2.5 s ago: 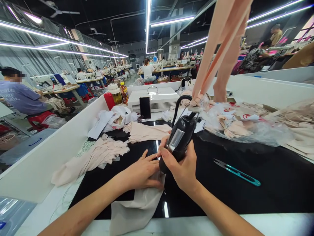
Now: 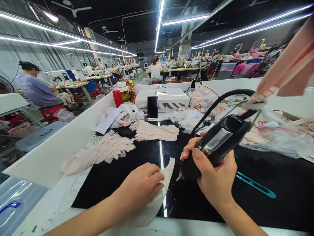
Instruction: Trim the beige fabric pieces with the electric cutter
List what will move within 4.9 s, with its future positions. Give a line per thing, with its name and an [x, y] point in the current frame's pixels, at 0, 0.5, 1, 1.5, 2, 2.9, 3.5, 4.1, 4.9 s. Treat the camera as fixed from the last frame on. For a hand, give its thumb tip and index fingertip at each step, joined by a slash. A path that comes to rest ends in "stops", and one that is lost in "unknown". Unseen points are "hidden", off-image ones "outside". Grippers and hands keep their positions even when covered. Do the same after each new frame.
black electric cutter: [217, 144] [215, 145] [220, 153] [217, 148] [184, 127] [191, 132] [197, 135] [207, 137] [198, 143]
beige fabric piece: [150, 200] [156, 181] [152, 189] [153, 195] [155, 195] [155, 194] [153, 194] [153, 190] [145, 183]
left hand: [163, 185]/[162, 184] [151, 189]/[159, 195] [155, 166]/[161, 167] [156, 172]/[162, 169] [156, 171]/[162, 169] [158, 174]/[163, 173] [155, 175]/[164, 176] [157, 179]/[164, 178] [161, 182]/[167, 186]
right hand: [189, 146]/[201, 139] [188, 149]/[200, 140] [192, 155]/[201, 146] [192, 149]/[203, 140] [165, 130]/[178, 124] [169, 136]/[181, 130] [174, 140]/[186, 134] [182, 142]/[194, 136] [176, 145]/[189, 141]

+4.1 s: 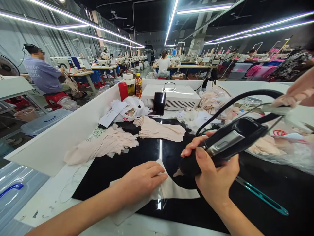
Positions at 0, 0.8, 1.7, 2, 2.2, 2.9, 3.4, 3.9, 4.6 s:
black electric cutter: [225, 144] [212, 149] [257, 165] [261, 170] [258, 166] [238, 158] [225, 154] [241, 136] [295, 144]
beige fabric piece: [153, 189] [146, 181] [140, 185] [138, 184] [138, 184] [137, 184] [136, 184] [145, 186] [149, 186]
left hand: [158, 178]/[166, 178] [162, 182]/[168, 186] [167, 193]/[178, 194] [170, 194]/[178, 195] [171, 196]/[178, 194] [173, 196]/[181, 192] [174, 198]/[182, 191] [149, 160]/[154, 162] [161, 175]/[163, 177]
right hand: [193, 146]/[207, 141] [185, 148]/[200, 145] [217, 163]/[235, 154] [218, 167]/[236, 156] [215, 162]/[233, 154] [200, 157]/[217, 150] [193, 153]/[210, 147] [218, 152]/[237, 141] [239, 143]/[258, 136]

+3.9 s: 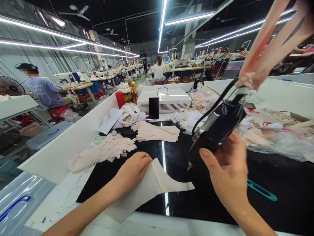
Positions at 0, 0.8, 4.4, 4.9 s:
black electric cutter: [218, 130] [261, 133] hidden hidden
left hand: [147, 162]/[153, 164] [160, 175]/[162, 177] [167, 172]/[166, 170] [171, 170]/[164, 169]
right hand: [201, 146]/[218, 135] [220, 137]/[237, 129] unknown

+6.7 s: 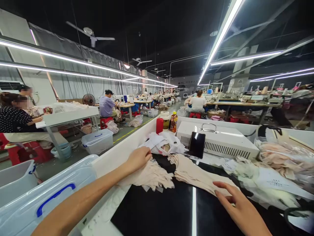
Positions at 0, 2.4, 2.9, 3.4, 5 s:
beige fabric piece: hidden outside outside outside [207, 235]
left hand: [151, 156]/[151, 157] outside outside outside outside

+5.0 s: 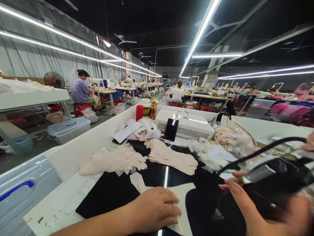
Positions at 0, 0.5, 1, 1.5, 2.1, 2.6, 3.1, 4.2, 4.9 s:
black electric cutter: [270, 193] [249, 198] [249, 198] [247, 198] [247, 200] [245, 200] [244, 200] [242, 197] [235, 195]
beige fabric piece: [169, 200] [163, 196] [161, 195] stops
left hand: [178, 225]/[179, 212] [183, 235]/[177, 228] [184, 230]/outside [183, 229]/[184, 235] [187, 228]/[183, 229] [186, 225]/[187, 229] [184, 226]/[187, 232] [181, 231]/[187, 233] [184, 233]/[188, 234]
right hand: [231, 181]/[258, 175] [222, 201]/[242, 181] [221, 203]/[241, 181] [219, 200]/[240, 184] [216, 204]/[239, 184] [218, 205]/[239, 187] [219, 205]/[240, 187] [222, 200]/[240, 185] [214, 195]/[236, 180]

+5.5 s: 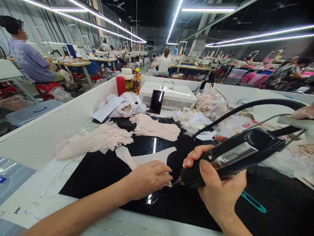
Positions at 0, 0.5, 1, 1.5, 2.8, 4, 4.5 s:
black electric cutter: [232, 157] [250, 144] [235, 141] [232, 140] [238, 147] [222, 140] [226, 141]
beige fabric piece: [147, 161] [145, 175] [143, 178] [142, 177] [147, 183] stops
left hand: [168, 183]/[171, 180] [165, 206]/[166, 202] [173, 180]/[175, 174] [171, 181]/[174, 175] [166, 177]/[168, 179] stops
right hand: [197, 156]/[216, 140] [218, 143]/[235, 137] [204, 140]/[221, 139] [202, 140]/[219, 138] [203, 147]/[221, 143] [194, 140]/[211, 133] [200, 140]/[216, 136]

